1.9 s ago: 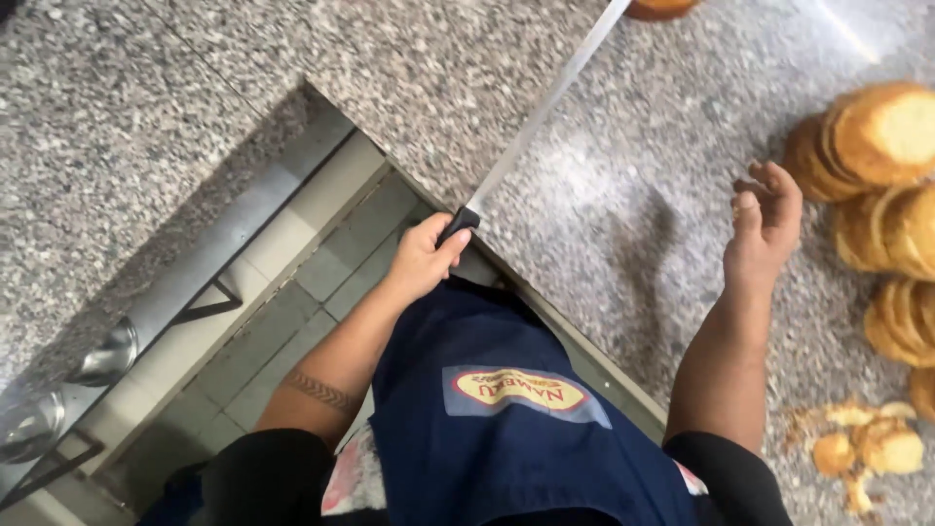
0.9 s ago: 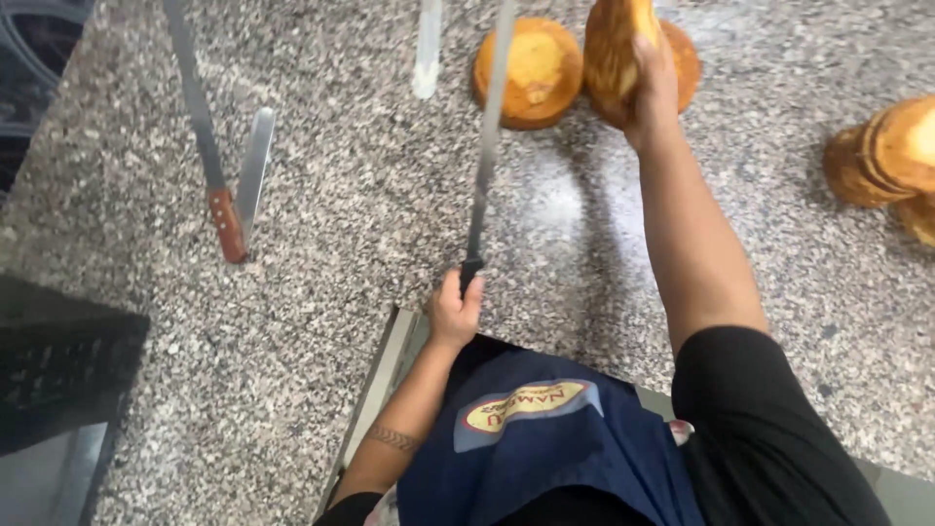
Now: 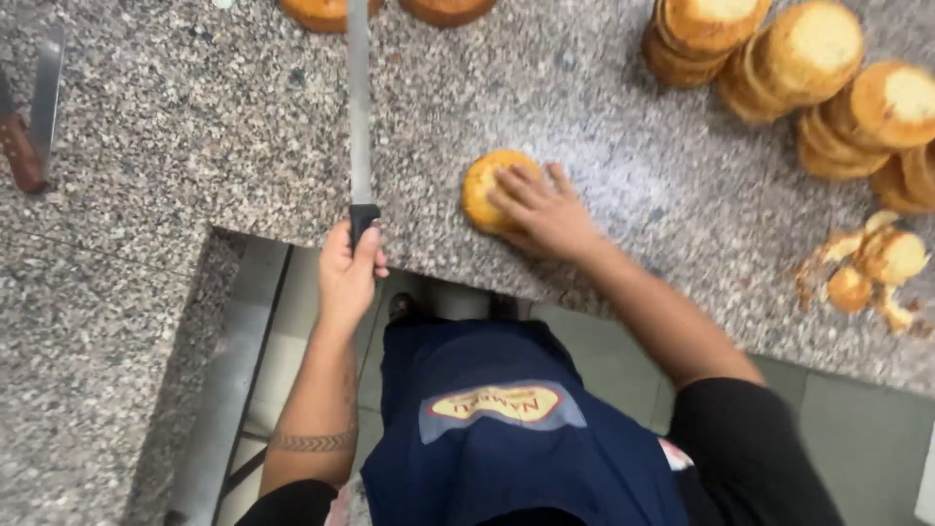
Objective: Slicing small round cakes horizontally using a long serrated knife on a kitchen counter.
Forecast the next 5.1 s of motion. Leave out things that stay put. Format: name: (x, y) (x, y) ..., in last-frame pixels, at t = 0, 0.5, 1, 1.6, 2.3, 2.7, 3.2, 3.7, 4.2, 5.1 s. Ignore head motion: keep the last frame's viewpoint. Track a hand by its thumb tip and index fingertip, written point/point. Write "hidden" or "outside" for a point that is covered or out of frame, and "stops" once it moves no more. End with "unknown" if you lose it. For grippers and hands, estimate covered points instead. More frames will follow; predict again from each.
long serrated knife with black handle: (359, 117) (512, 182) (531, 189) (537, 182) (518, 213) (517, 216) (523, 225) (532, 234) (513, 195) (422, 178)
small round golden cake: (503, 191) (570, 175) (576, 169) (577, 164) (574, 169) (568, 162) (570, 169) (583, 178) (548, 182) (576, 182)
thin cake crust trimming: hidden hidden hidden hidden hidden hidden hidden (604, 188) (904, 296) hidden
left hand: (373, 227)/(375, 228) (457, 280)/(458, 253) (478, 270)/(480, 233) (477, 258)/(484, 222) (448, 287)/(462, 254) (449, 291)/(463, 256) (448, 295)/(464, 264) (458, 306)/(465, 277) (450, 301)/(449, 268) (412, 286)/(397, 256)
right hand: (507, 223)/(498, 178) (568, 214)/(595, 172) (563, 211)/(590, 168) (556, 209)/(592, 163) (555, 213)/(590, 166) (551, 208)/(587, 161) (554, 212)/(591, 166) (581, 230)/(618, 191) (890, 276)/(901, 272) (588, 224)/(625, 173)

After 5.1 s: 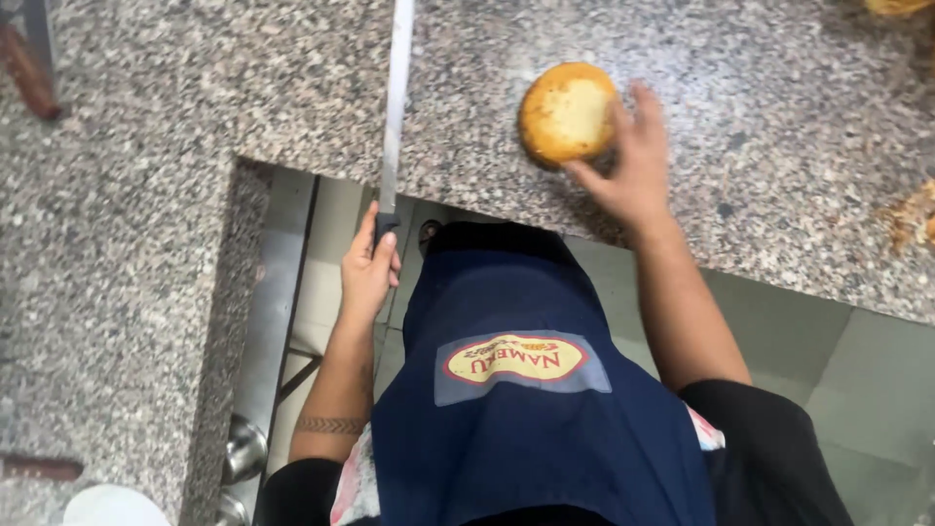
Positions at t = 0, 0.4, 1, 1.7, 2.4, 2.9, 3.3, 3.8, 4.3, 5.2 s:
long serrated knife with black handle: (394, 117) (329, 111) (443, 88) (310, 99) (485, 115) (490, 129) (505, 137) (506, 141) (521, 120) (524, 122)
small round golden cake: (568, 114) (615, 69) (801, 127) (772, 117) (655, 83) (603, 97) (606, 97) (602, 96) (600, 101) (611, 97)
left hand: (392, 237)/(375, 206) (363, 219)/(342, 190) (402, 184)/(396, 145) (336, 178)/(318, 152) (449, 203)/(442, 174) (451, 223)/(450, 190) (465, 225)/(466, 188) (462, 233)/(463, 197) (478, 201)/(482, 166) (476, 199)/(482, 165)
right hand: (580, 162)/(621, 101) (613, 85)/(636, 33) (883, 162)/(834, 90) (849, 148)/(791, 87) (623, 119)/(689, 55) (586, 131)/(615, 77) (583, 135)/(614, 86) (581, 132)/(612, 84) (577, 137)/(607, 90) (608, 67)/(639, 34)

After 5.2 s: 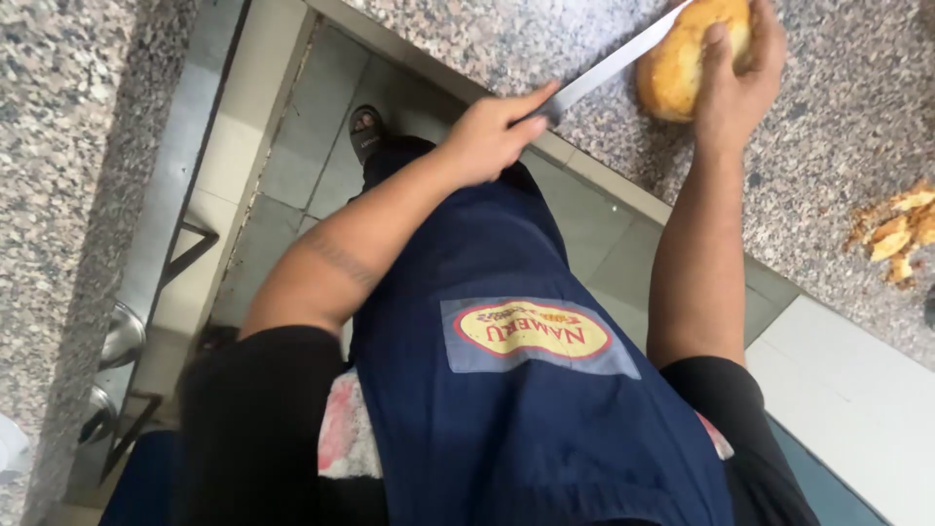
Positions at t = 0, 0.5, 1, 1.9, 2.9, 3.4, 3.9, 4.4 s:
long serrated knife with black handle: (621, 57) (615, 54) (632, 75) (609, 95) (642, 99) (653, 107) (656, 126) (645, 155)
small round golden cake: (694, 57) (681, 55) (698, 67) (682, 83) (675, 73) (676, 73) (687, 64) (678, 90)
round golden cake top slice: hidden hidden hidden hidden (696, 72) (702, 72) (716, 62) (714, 95)
left hand: (530, 130)/(544, 88) (519, 127)/(536, 88) (516, 146)/(536, 109) (515, 146)/(539, 108) (551, 145)/(576, 108) (549, 161)/(574, 124) (552, 168)/(575, 130) (524, 191)/(547, 158)
right hand: (715, 23)/outside (704, 30)/(746, 10) (731, 37)/(769, 8) (731, 62)/(794, 49) (746, 57)/(804, 51) (759, 59)/(807, 52) (765, 65)/(821, 57) (755, 97)/(805, 86)

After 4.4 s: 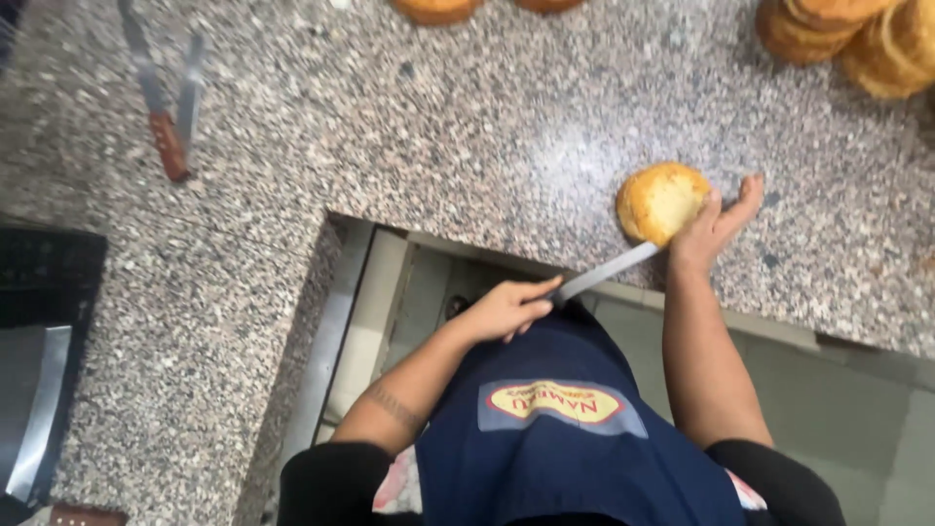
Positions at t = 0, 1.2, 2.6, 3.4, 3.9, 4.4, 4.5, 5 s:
long serrated knife with black handle: (631, 257) (549, 214) (524, 243) (550, 223) (547, 217) (556, 211) (566, 198) (559, 200)
small round golden cake: (657, 206) (626, 209) (640, 198) (654, 211) (643, 203) (643, 199) (644, 189) (640, 191)
round golden cake top slice: (671, 202) (724, 150) (680, 135) (680, 135) (680, 135) hidden hidden hidden
left hand: (541, 308)/(555, 279) (483, 322)/(483, 289) (470, 319)/(473, 291) (493, 282)/(496, 253) (487, 284)/(498, 259) (495, 271)/(507, 245) (519, 251)/(529, 223) (502, 261)/(513, 236)
right hand: (718, 193)/(758, 174) (797, 139)/(772, 141) (610, 218)/(635, 174) (627, 200)/(652, 173) (627, 202)/(653, 179) (630, 210)/(656, 186) (627, 212)/(657, 189) (649, 223)/(654, 212)

